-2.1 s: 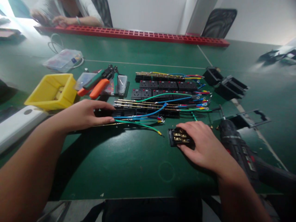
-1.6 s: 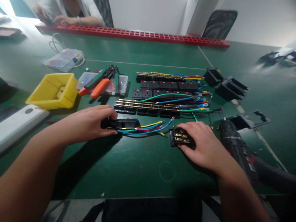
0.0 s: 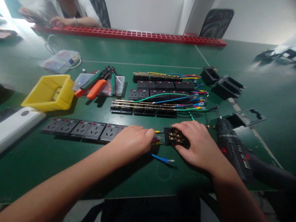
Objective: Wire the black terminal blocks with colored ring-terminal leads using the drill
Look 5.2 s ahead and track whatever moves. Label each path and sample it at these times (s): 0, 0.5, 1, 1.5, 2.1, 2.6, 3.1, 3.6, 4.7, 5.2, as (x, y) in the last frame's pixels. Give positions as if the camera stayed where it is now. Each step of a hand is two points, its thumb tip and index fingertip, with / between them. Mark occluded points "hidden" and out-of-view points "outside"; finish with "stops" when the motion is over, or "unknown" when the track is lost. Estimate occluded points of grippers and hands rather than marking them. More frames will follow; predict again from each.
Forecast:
black terminal block with brass contacts: (176, 137) (175, 140) (173, 153) (175, 141) (175, 143) (172, 137) (171, 143) (171, 152) (169, 149) (165, 153)
left hand: (149, 140)/(147, 140) (149, 145)/(148, 143) (152, 138)/(149, 138) (151, 146)/(150, 149) (153, 144)/(150, 145) (153, 148)/(151, 149) (152, 142)/(149, 143) (154, 144)/(151, 144) (150, 149)/(148, 149) (152, 151)/(148, 151)
right hand: (176, 142)/(172, 128) (174, 146)/(169, 130) (174, 158)/(163, 143) (173, 146)/(169, 132) (175, 148)/(170, 133) (172, 141)/(168, 127) (171, 148)/(166, 133) (170, 156)/(164, 141) (166, 155)/(162, 140) (163, 158)/(158, 142)

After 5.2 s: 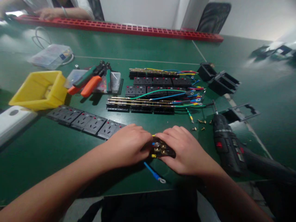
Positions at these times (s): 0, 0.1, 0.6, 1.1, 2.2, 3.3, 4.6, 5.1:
left hand: (150, 148)/(146, 148) (150, 148)/(147, 148) (146, 143)/(148, 144) (132, 138)/(138, 138) (141, 152)/(145, 151) (143, 157)/(149, 154) (139, 145)/(147, 134) (144, 134)/(143, 135)

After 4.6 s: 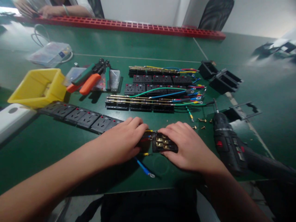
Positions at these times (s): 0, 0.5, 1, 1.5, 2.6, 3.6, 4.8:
black terminal block with brass contacts: (164, 142) (165, 142) (166, 142) (163, 140) (171, 141) (168, 141) (162, 144)
left hand: (137, 143)/(146, 133) (144, 133)/(142, 134) (144, 135)/(142, 134) (145, 134)/(144, 134) (148, 132)/(147, 132) (144, 131)/(148, 129) (142, 147)/(146, 143)
right hand: (162, 149)/(158, 134) (161, 149)/(158, 134) (163, 148)/(160, 133) (157, 133)/(162, 134) (172, 149)/(167, 133) (164, 149)/(159, 132) (159, 151)/(155, 133)

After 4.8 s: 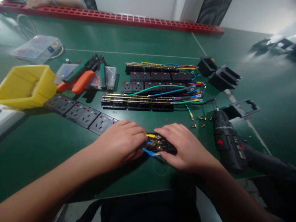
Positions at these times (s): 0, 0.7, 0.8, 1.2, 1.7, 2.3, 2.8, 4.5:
black socket strip with colored leads: (86, 118) (84, 119) (83, 119) (78, 123) (82, 121) (81, 120) stops
left hand: (141, 149)/(146, 144) (148, 140)/(152, 138) (147, 140)/(152, 137) (148, 141)/(151, 138) (145, 140)/(146, 139) (139, 147)/(143, 146) (139, 137)/(140, 133) (124, 150)/(127, 155)
right hand: (159, 152)/(154, 133) (159, 151)/(159, 136) (159, 151)/(160, 137) (158, 153)/(159, 138) stops

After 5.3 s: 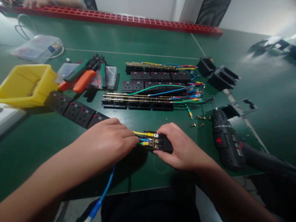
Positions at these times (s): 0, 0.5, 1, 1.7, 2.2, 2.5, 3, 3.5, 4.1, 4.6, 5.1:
black socket strip with colored leads: (85, 117) (84, 116) (78, 126) (77, 126) (78, 122) (77, 122) (78, 122) (81, 124) (79, 122) stops
left hand: (135, 146)/(131, 148) (137, 144)/(140, 144) (135, 145)/(139, 149) (134, 147)/(131, 149) (136, 145)/(139, 145) (137, 145)/(139, 144) (138, 143)/(145, 142) (126, 170)/(138, 170) (132, 160)/(137, 157) (128, 165)/(139, 161) (136, 145)/(140, 137)
right hand: (157, 151)/(157, 138) (156, 151)/(157, 140) (155, 152)/(155, 141) (155, 152)/(155, 140) (155, 152)/(155, 141) (155, 152)/(156, 140) (154, 153)/(150, 140) stops

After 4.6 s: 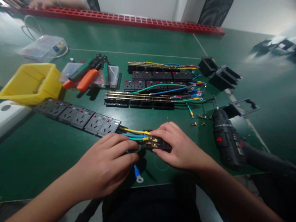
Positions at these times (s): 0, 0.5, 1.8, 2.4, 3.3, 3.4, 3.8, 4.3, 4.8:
left hand: (130, 161)/(140, 157) (137, 142)/(142, 135) (140, 146)/(143, 144) (141, 146)/(145, 144) (139, 142)/(137, 142) (138, 141)/(137, 141) (141, 142)/(139, 142) (139, 143)/(137, 147) (144, 143)/(137, 146)
right hand: (155, 149)/(150, 135) (156, 149)/(150, 136) (155, 149)/(149, 137) (156, 151)/(149, 146) (157, 152)/(150, 148) (157, 152)/(151, 147) (157, 152)/(150, 148) stops

